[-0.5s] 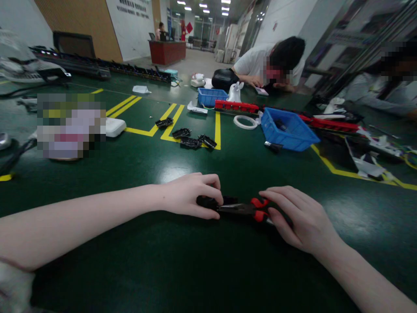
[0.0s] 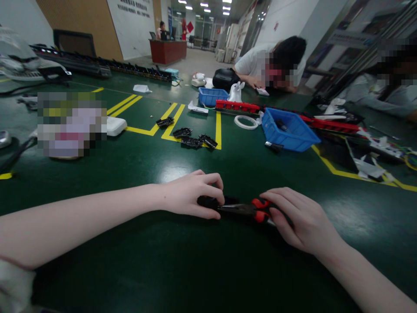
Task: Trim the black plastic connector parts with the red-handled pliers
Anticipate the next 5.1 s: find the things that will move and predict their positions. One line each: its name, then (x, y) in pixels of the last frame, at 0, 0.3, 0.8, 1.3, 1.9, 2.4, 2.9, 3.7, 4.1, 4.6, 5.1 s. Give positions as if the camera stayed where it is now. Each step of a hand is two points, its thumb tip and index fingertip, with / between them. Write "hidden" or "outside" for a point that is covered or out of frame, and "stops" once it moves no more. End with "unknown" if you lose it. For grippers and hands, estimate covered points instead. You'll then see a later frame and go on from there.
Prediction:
red-handled pliers: (251, 210) (252, 209) (254, 209) (256, 208) (257, 208) (256, 209) (262, 208) (256, 208) stops
black plastic connector: (215, 203) (215, 203) (222, 205) (225, 206) (221, 202) (222, 204) (223, 203) (227, 207) stops
left hand: (217, 217)/(221, 207) (217, 216)/(222, 206) (218, 210)/(225, 205) (218, 209)/(222, 205) (218, 211)/(231, 195) (218, 211)/(229, 201) (218, 210)/(229, 200) (218, 209)/(227, 202) stops
right hand: (271, 207)/(261, 198) (271, 207)/(259, 199) (272, 204)/(261, 200) (277, 205)/(264, 200) (280, 207)/(266, 200) (275, 205)/(264, 200) (282, 203)/(271, 199) (275, 203)/(265, 201) (273, 204)/(264, 201) (274, 203)/(265, 198) (273, 204)/(262, 200)

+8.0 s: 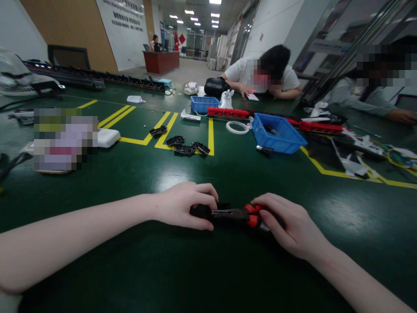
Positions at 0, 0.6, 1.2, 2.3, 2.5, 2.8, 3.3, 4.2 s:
red-handled pliers: (244, 215) (243, 215) (244, 216) (247, 212) (246, 213) (246, 211) (252, 190) (251, 198)
black plastic connector: (208, 211) (209, 211) (209, 211) (210, 205) (210, 205) (210, 204) (216, 204) hidden
left hand: (211, 230)/(213, 216) (209, 229)/(216, 215) (209, 227)/(214, 215) (211, 215)/(215, 212) (211, 213)/(213, 214) (211, 211)/(212, 213) (212, 209)/(214, 212) (216, 208)/(212, 212)
right hand: (260, 210)/(251, 207) (260, 211)/(251, 208) (260, 212)/(252, 209) (262, 207)/(253, 206) (262, 209)/(253, 206) (262, 207)/(254, 204) (262, 193)/(262, 189) (219, 205)/(215, 205)

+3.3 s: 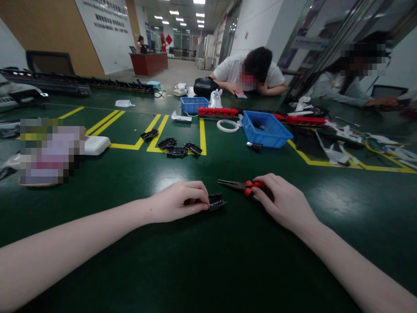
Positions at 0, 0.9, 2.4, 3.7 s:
black plastic connector: (210, 203) hidden (204, 204) (201, 199)
left hand: (206, 208)/(209, 210) (209, 206)/(207, 211) (206, 210)/(212, 207) (206, 210)/(213, 201)
right hand: (253, 187)/(253, 184) (212, 203)/(208, 204) (214, 204)/(209, 209) (212, 204)/(211, 210)

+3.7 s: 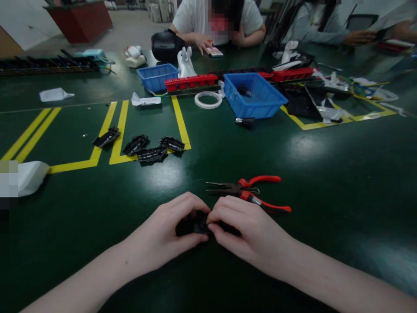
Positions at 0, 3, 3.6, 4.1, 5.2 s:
red-handled pliers: (241, 190) (241, 190) (241, 190) (241, 193) (235, 182)
black plastic connector: (197, 225) (234, 269) (219, 240) (217, 228) (210, 223)
left hand: (206, 233)/(212, 218) outside (213, 238)/(223, 215) (211, 228)/(220, 208) (211, 220)/(208, 206)
right hand: (211, 224)/(212, 233) outside (228, 204)/(228, 189) (261, 219)/(247, 180) (246, 183)/(241, 171)

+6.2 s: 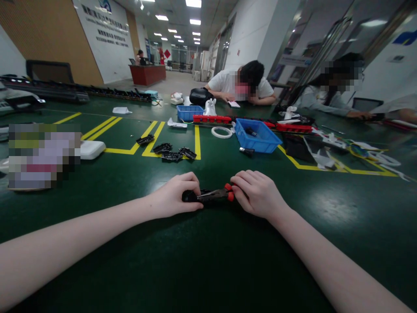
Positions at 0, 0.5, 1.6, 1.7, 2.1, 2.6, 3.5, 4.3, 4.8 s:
left hand: (203, 205)/(198, 201) (201, 206)/(202, 199) (202, 206)/(201, 196) (202, 205)/(202, 196) (200, 198)/(201, 196) (199, 197)/(201, 198) (200, 202)/(202, 199) (200, 212)/(202, 201) (202, 215)/(202, 202)
right hand: (232, 186)/(230, 185) (235, 185)/(232, 184) (236, 184)/(231, 181) (237, 184)/(232, 181) (236, 184)/(232, 181) (237, 183)/(234, 179) (239, 185)/(236, 181) (242, 184)/(237, 178) (238, 186)/(232, 183)

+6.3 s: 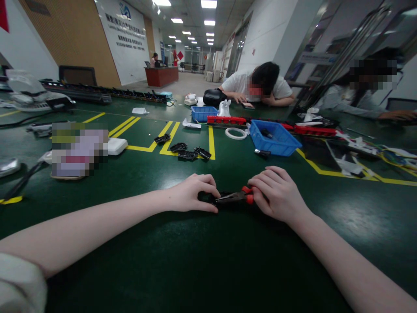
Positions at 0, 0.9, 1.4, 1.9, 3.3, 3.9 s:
black plastic connector: (214, 199) (223, 199) (223, 199) (223, 199) (212, 199) (211, 196)
left hand: (217, 212)/(220, 201) outside unknown

